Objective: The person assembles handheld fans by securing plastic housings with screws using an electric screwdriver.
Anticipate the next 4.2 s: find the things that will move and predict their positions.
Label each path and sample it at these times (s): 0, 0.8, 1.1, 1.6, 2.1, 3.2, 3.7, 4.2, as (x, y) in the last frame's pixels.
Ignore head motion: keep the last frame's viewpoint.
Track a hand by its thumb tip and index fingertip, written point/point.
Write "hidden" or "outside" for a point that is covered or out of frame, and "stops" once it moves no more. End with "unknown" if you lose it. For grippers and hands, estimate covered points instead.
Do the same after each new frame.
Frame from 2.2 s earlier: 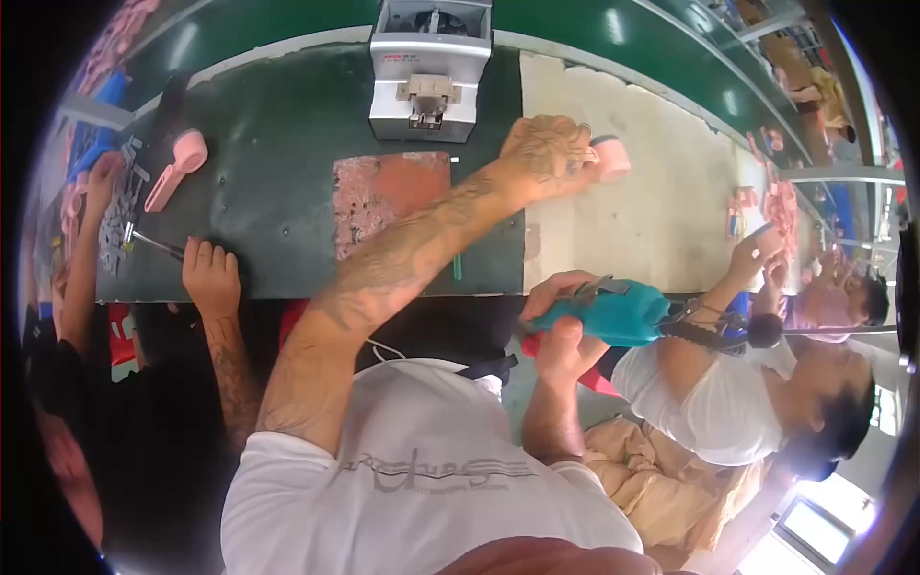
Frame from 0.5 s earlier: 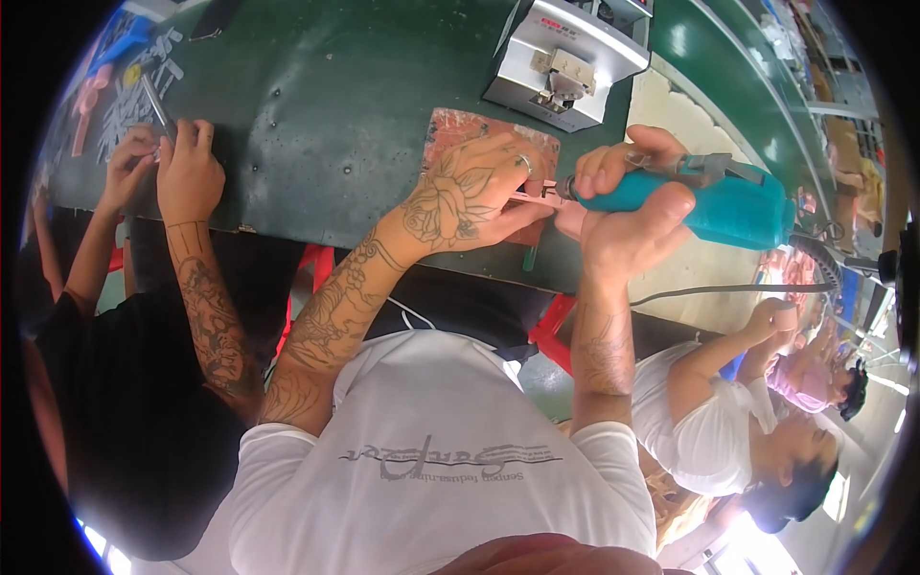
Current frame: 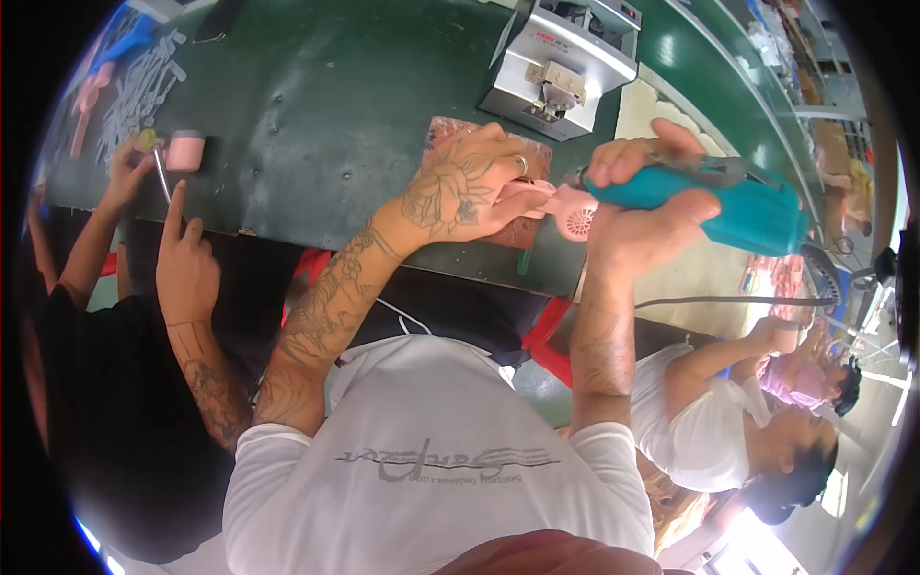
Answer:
teal electric screwdriver: (704, 201) (687, 144) (682, 154) (658, 142) (668, 83) (665, 168) (659, 180) (683, 335)
pink handheld fan: (552, 203) (541, 184) (542, 186) (543, 182) (537, 190) (543, 180) (540, 186) (173, 153)
left hand: (538, 203)/(529, 185) (536, 199)/(535, 162) (535, 201)/(534, 165) (532, 199)/(529, 168) (509, 203)/(538, 167) (525, 183)/(538, 164) (525, 196)/(535, 173) (378, 80)/(371, 58)
right hand: (716, 219)/(645, 120) (660, 120)/(625, 101) (660, 139)/(620, 113) (616, 127)/(592, 133) (633, 50)/(612, 48) (636, 151)/(610, 134) (621, 168)/(594, 152) (669, 353)/(647, 277)

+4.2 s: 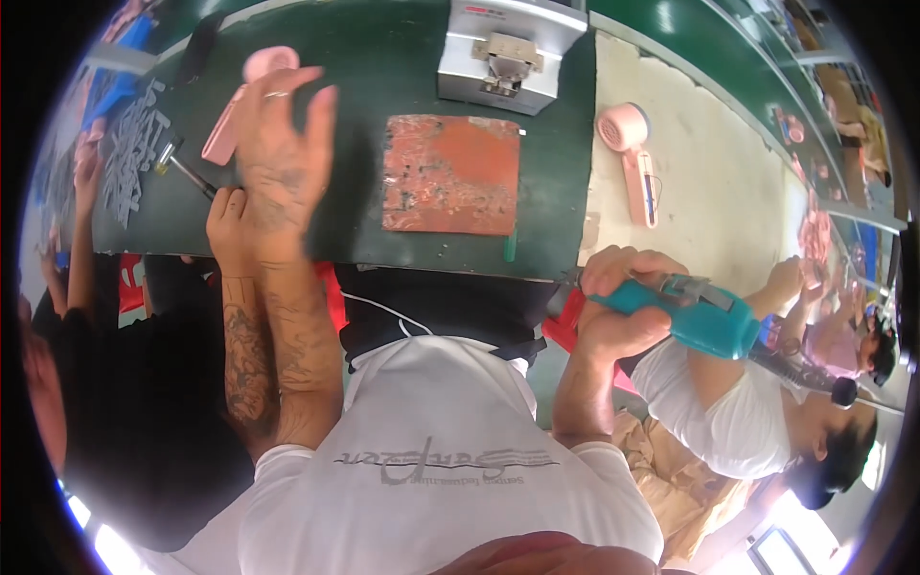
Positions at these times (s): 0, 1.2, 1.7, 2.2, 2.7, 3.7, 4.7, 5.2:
teal electric screwdriver: (684, 313) (671, 292) (672, 296) (677, 263) (663, 68) (632, 92) (602, 15) (650, 117)
pink handheld fan: (632, 158) (511, 151) (520, 168) (519, 177) (520, 182) (514, 163) stops
left hand: (325, 90)/(315, 70) (475, 181)/(502, 158) (505, 187)/(515, 158) (507, 198)/(508, 182) (519, 193)/(519, 161) (516, 185)/(508, 146) (510, 181)/(510, 144) (498, 170)/(505, 144)
right hand: (665, 337)/(639, 249) (646, 313)/(617, 234) (651, 319)/(629, 243) (670, 281)/(628, 207) (646, 31)/(595, 22) (580, 69)/(566, 70) outside/(535, 12) (606, 99)/(578, 88)

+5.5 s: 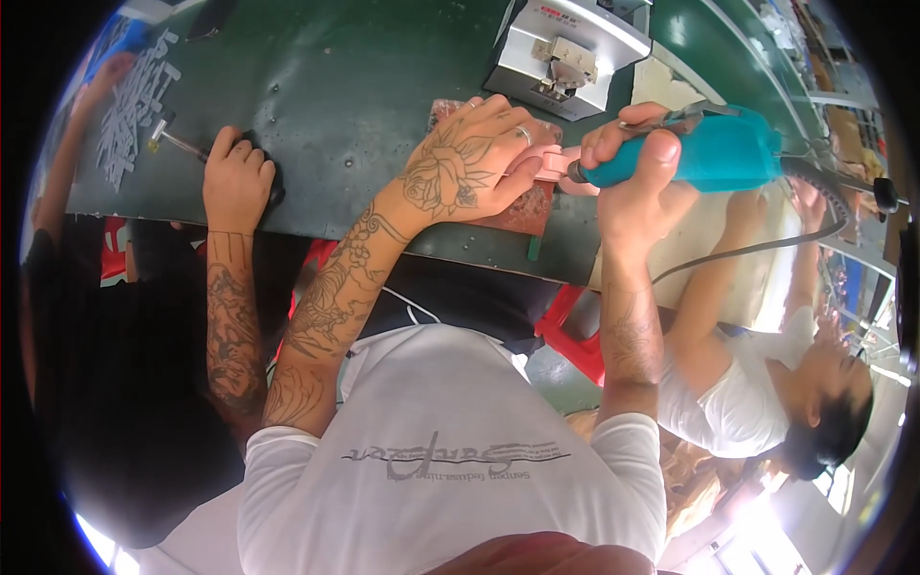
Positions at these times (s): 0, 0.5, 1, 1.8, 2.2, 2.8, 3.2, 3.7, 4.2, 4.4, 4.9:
teal electric screwdriver: (693, 151) (686, 149) (686, 336) (674, 343) (680, 325) (727, 223) (718, 206) (710, 195) (708, 195) (710, 196) (732, 163)
pink handheld fan: (555, 164) (554, 163) (450, 99) (168, 148) stops
pink handheld fan: hidden (673, 218) (673, 218) (669, 177) (658, 189) (580, 190) (573, 190) (571, 195) (567, 197) (566, 200) (553, 184)
left hand: (530, 163)/(543, 143) (534, 166)/(547, 148) (432, 120)/(440, 92) (681, 191)/(651, 166) (637, 191)/(633, 169) (557, 199)/(553, 171) (560, 200)/(563, 170) (563, 202)/(561, 175) (560, 205)/(544, 183) (563, 204)/(547, 183) (540, 177)/(528, 161)
right hand: (658, 128)/(626, 111) (644, 143)/(611, 133) (667, 367)/(637, 283) (650, 372)/(625, 286) (657, 351)/(627, 273) (748, 240)/(677, 154) (736, 216)/(663, 139) (708, 201)/(655, 130) (696, 200)/(650, 123) (696, 201)/(649, 121) (757, 166)/(674, 82)

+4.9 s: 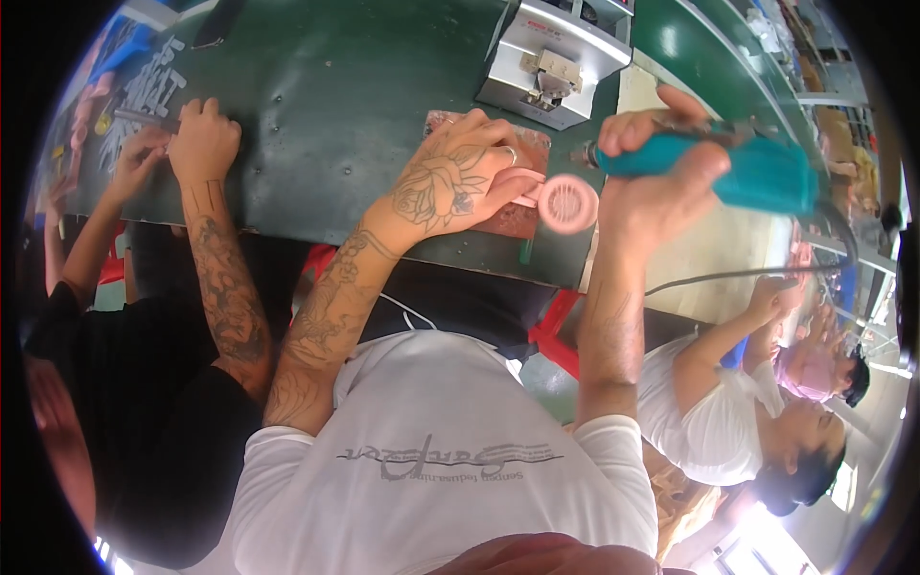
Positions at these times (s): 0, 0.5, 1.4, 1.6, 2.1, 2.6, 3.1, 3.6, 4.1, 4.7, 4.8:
teal electric screwdriver: (707, 165) (653, 49) (663, 128) (661, 130) (677, 73) (691, 117) (662, 171) (660, 174) (684, 336) (645, 345) (645, 347)
pink handheld fan: (540, 193) (539, 180) (542, 181) (539, 176) (540, 178) (542, 179) (539, 180) (537, 179) (312, 78) (261, 63) (261, 63)
pink handheld fan: hidden hidden (661, 197) (661, 197) (661, 197) (661, 197) (661, 197) (661, 197) (661, 197) (672, 168) (673, 163)
left hand: (529, 187)/(518, 172) (535, 200)/(538, 161) (531, 201)/(527, 160) (533, 200)/(525, 161) (530, 192)/(529, 160) (517, 181)/(531, 156) (518, 185)/(530, 163) (521, 187)/(531, 163) (306, 87)/(312, 64) (680, 185)/(659, 167) (677, 179)/(657, 167)
right hand: (729, 165)/(652, 92) (615, 23)/(587, 23) (633, 108)/(598, 105) (630, 114)/(593, 118) (646, 45)/(607, 43) (664, 74)/(613, 67) (641, 154)/(602, 132) (629, 168)/(596, 149) (672, 367)/(640, 289) (613, 369)/(595, 291) (611, 372)/(596, 296)

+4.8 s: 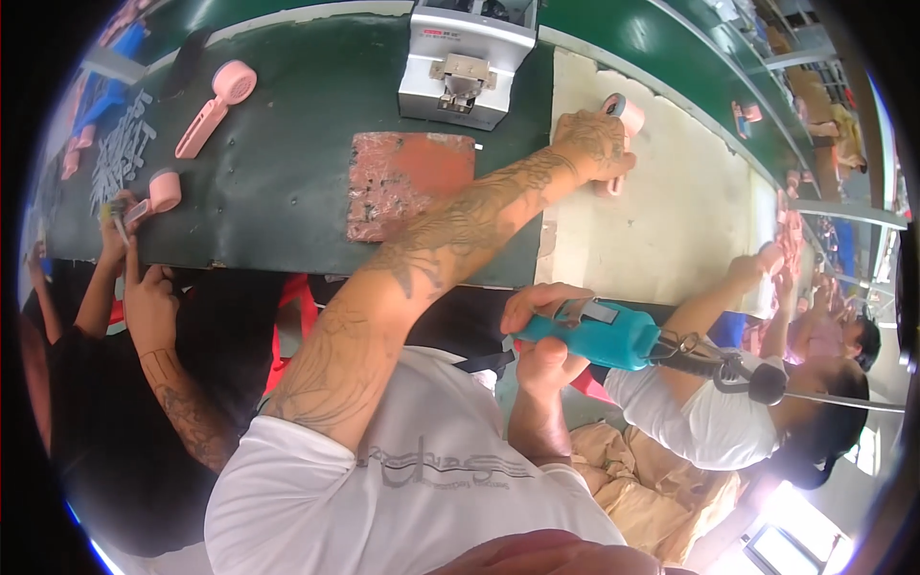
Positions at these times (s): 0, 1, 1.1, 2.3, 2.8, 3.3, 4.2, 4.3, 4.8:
teal electric screwdriver: (592, 332) (588, 179) (589, 171) (593, 171) (625, 105) (538, 22) (563, 98) (557, 94) (560, 39)
pink handheld fan: (618, 141) (465, 204) (467, 202) (471, 198) (472, 200) (464, 180) stops
left hand: (630, 159)/(610, 152) (475, 218)/(471, 191) (476, 217)/(471, 188) (471, 219)/(457, 199) (472, 203)/(469, 179) (473, 193)/(470, 165) (468, 194)/(456, 164) (469, 194)/(453, 163) (461, 186)/(469, 160)
right hand: (549, 362)/(536, 286) (589, 189)/(541, 126) (586, 180)/(542, 126) (580, 176)/(537, 121) (623, 78)/(551, 51) (488, 16)/(474, 21) (503, 90)/(498, 104) (501, 90)/(495, 114) (518, 10)/(498, 27)

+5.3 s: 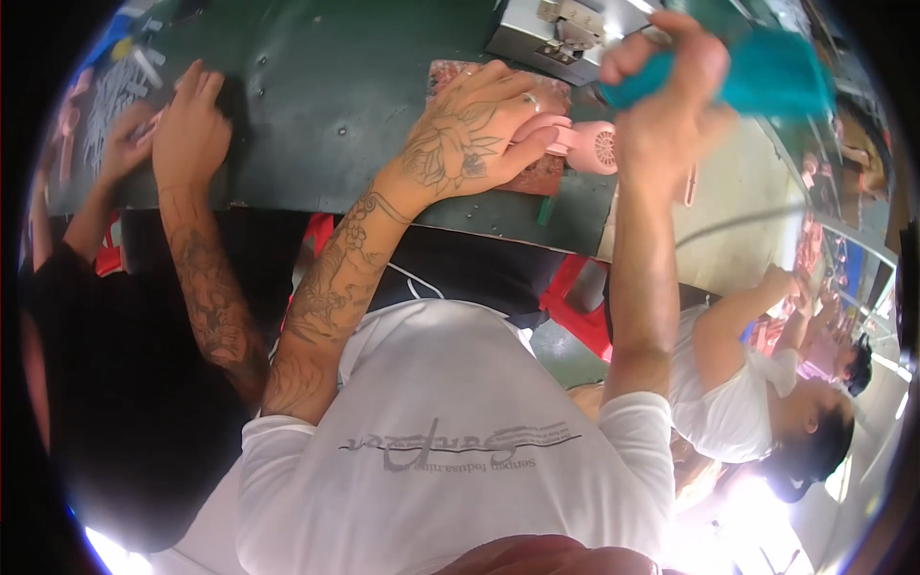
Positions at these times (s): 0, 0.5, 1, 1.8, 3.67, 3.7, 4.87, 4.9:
teal electric screwdriver: (722, 75) (721, 142) (708, 135) (710, 301) (713, 7) (706, 3) (705, 99) (704, 97)
pink handheld fan: (562, 138) (564, 137) (560, 133) outside stops
pink handheld fan: (690, 180) (690, 180) (690, 180) (690, 180) (564, 137) stops
left hand: (548, 137)/(554, 115) (543, 136)/(551, 115) (551, 137)/(554, 118) (506, 114)/(498, 54) (558, 168)/(558, 117) (558, 167)/(555, 117) (555, 169)/(535, 130) (555, 168)/(535, 130)
right hand: (701, 33)/(641, 28) (699, 118)/(648, 86) (670, 119)/(627, 108) (702, 336)/(663, 247) outside outside (684, 74)/(628, 77) (682, 73)/(628, 78)

